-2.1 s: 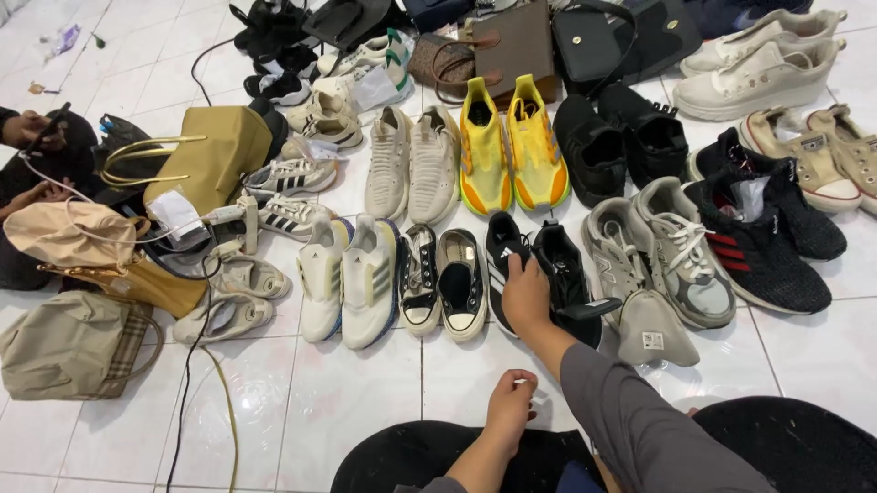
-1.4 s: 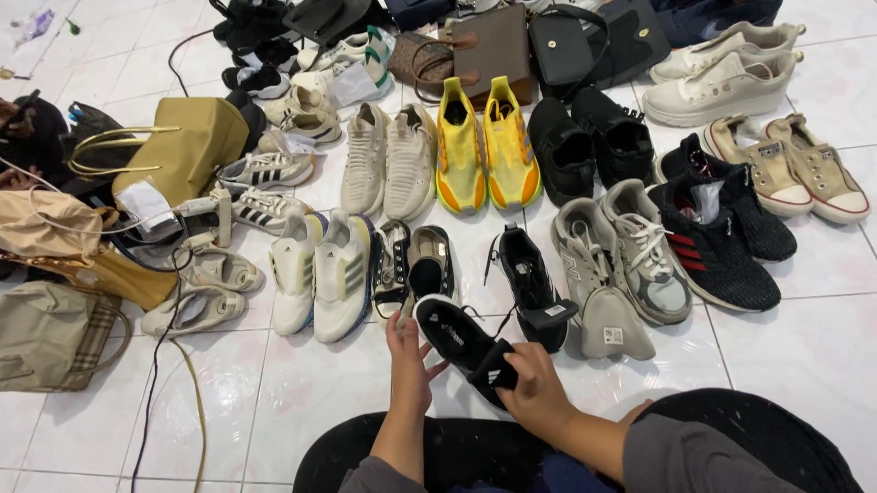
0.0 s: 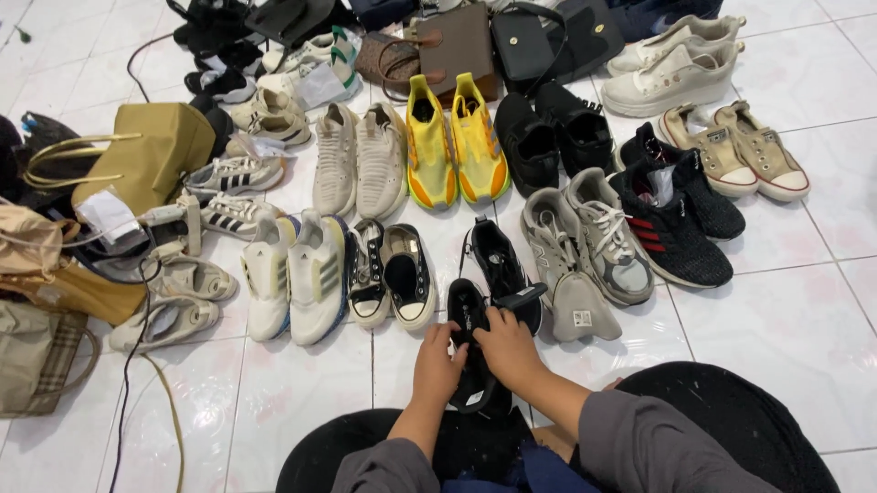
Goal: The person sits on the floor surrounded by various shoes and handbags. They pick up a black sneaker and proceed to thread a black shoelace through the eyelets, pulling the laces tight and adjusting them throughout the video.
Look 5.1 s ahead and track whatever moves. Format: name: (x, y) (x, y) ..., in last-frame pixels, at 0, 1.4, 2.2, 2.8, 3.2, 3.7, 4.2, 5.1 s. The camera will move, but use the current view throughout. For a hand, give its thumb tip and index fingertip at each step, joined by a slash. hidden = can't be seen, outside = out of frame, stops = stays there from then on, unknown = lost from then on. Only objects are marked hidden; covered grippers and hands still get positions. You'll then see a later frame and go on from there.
left hand: (466, 348)/(458, 331) (480, 382)/(481, 375) (463, 363)/(468, 345) (457, 358)/(460, 324) (471, 355)/(451, 337) (467, 359)/(452, 361) (463, 377)/(455, 373) (463, 386)/(458, 386)
right hand: (486, 340)/(482, 339) (516, 366)/(509, 335) (531, 337)/(518, 334) (470, 356)/(473, 340) (482, 358)/(481, 346) (496, 361)/(496, 361) (475, 368)/(471, 368) (470, 376)/(465, 369)

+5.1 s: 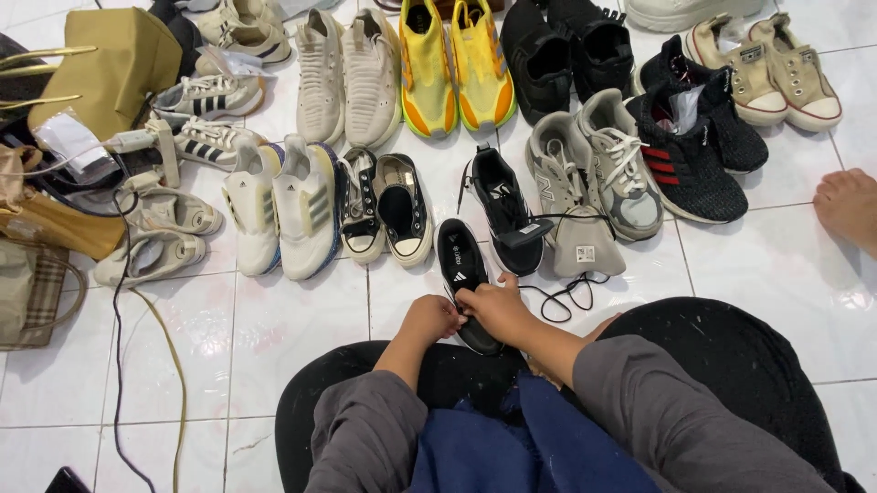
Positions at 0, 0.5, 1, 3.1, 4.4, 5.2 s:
black sneaker with white stripes: (469, 285) (468, 287) (467, 287) (500, 295) (494, 305) (494, 305)
black shoelace: (562, 296) (421, 316) (309, 369) hidden (548, 363) (571, 351)
left hand: (462, 320)/(457, 320) (339, 336)/(341, 335) (62, 422)/(49, 416) (505, 329)/(496, 308) (516, 339)/(524, 334) (402, 370)/(401, 379)

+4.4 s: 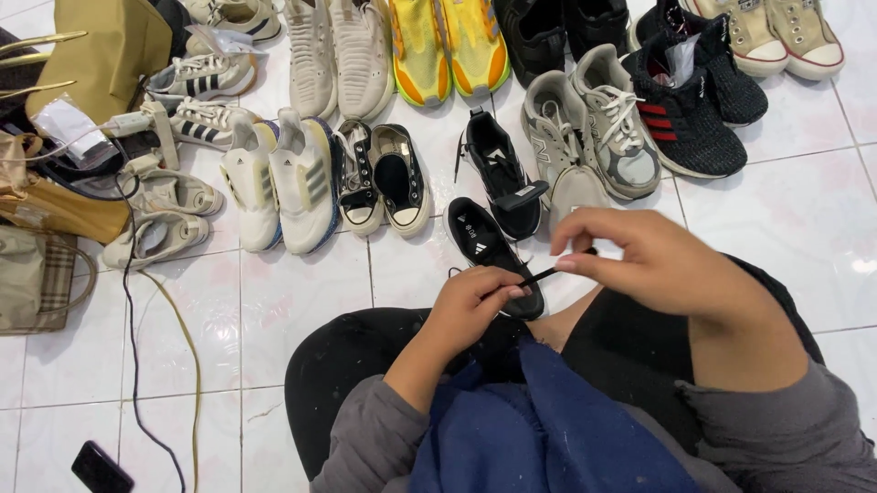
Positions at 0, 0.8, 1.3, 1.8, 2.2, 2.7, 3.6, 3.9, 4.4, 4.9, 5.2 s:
black shoelace: (539, 277) (561, 266) (498, 277) (489, 276) (506, 272) (511, 271) (515, 271) (517, 269) (519, 272) stops
left hand: (515, 289)/(524, 285) (406, 324)/(405, 333) (509, 259)/(514, 250) (497, 266)/(494, 260) (504, 272)/(506, 267) (512, 271)/(513, 271) (513, 274)/(513, 278) (512, 276)/(513, 275) (510, 268)/(512, 269) (519, 277)/(520, 274) (517, 272)/(521, 269)
right hand: (564, 261)/(556, 259) (705, 209)/(688, 207) (511, 260)/(506, 254) (503, 256)/(500, 254) (514, 269)/(528, 269) (522, 266)/(525, 271) (522, 267)/(523, 272) (524, 259)/(519, 262) (529, 277)/(529, 271) stops

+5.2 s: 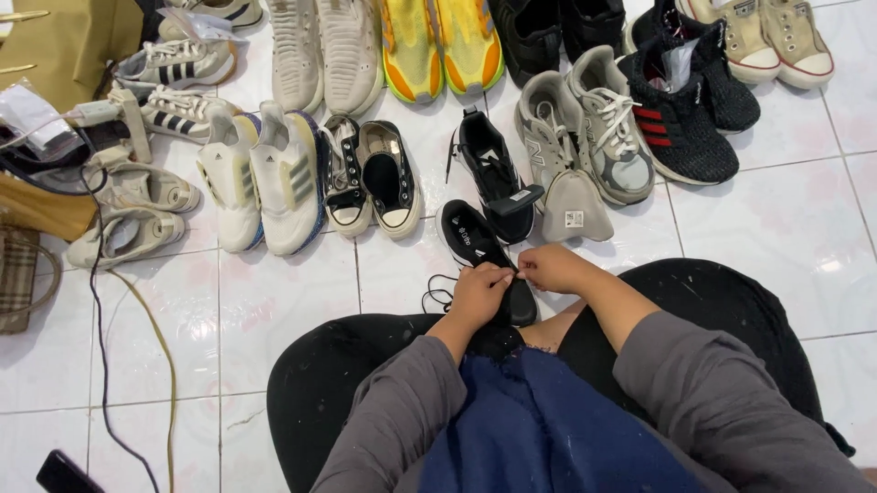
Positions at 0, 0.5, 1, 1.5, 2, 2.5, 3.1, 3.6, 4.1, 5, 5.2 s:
black shoelace: (515, 274) (578, 262) (644, 249) (509, 284) (510, 288) (508, 279) (511, 283) (509, 281) (507, 281) (437, 197) (639, 139)
left hand: (510, 271)/(514, 267) (510, 295)/(509, 266) (464, 264)/(456, 258) (479, 298)/(483, 287) (490, 297)/(486, 288) (487, 289)/(489, 283) (492, 291)/(492, 289) (491, 284)/(488, 290) (489, 290)/(483, 295) outside outside

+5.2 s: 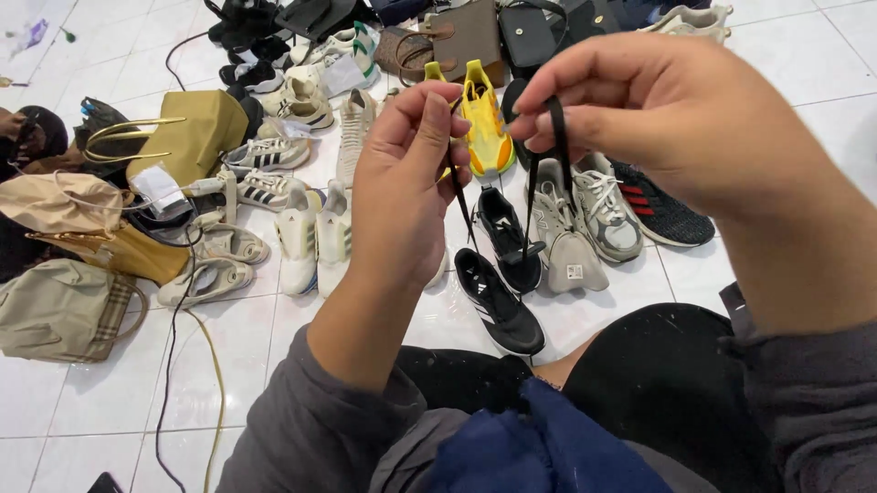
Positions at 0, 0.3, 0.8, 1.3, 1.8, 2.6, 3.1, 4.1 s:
black shoelace: (534, 178) (513, 126) (506, 326) (497, 342) (464, 312) (454, 287) (476, 334) (513, 329)
left hand: (436, 101)/(454, 95) (453, 142)/(468, 148) (495, 329)/(489, 331) (482, 350)/(481, 352) (462, 247)/(471, 230) (329, 115)/(339, 100) (456, 288)/(463, 277) (508, 344)/(499, 326)
right hand: (572, 118)/(529, 119) (528, 130)/(520, 144) (526, 285)/(521, 286) (524, 309)/(515, 301) (506, 219)/(493, 206) (507, 191)/(507, 185) (522, 299)/(528, 300) (524, 322)/(529, 319)

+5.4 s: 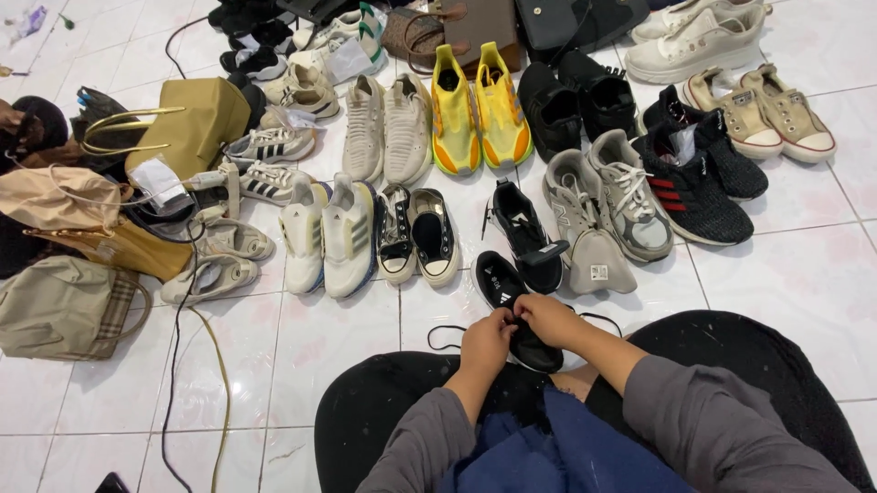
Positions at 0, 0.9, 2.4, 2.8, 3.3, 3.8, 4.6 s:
black shoelace: (513, 326) (515, 334) (390, 335) (450, 337) stops
left hand: (511, 328)/(511, 322) (512, 336)/(509, 335) (231, 361)/(236, 358) (282, 354)/(264, 356) (500, 335)/(503, 322) (506, 332)/(509, 325) (511, 332)/(507, 332)
right hand: (524, 315)/(519, 315) (520, 319)/(522, 318) (527, 314)/(520, 321) (533, 321)/(522, 322) (536, 327)/(527, 321) (552, 320)/(542, 315) (542, 330)/(546, 326)

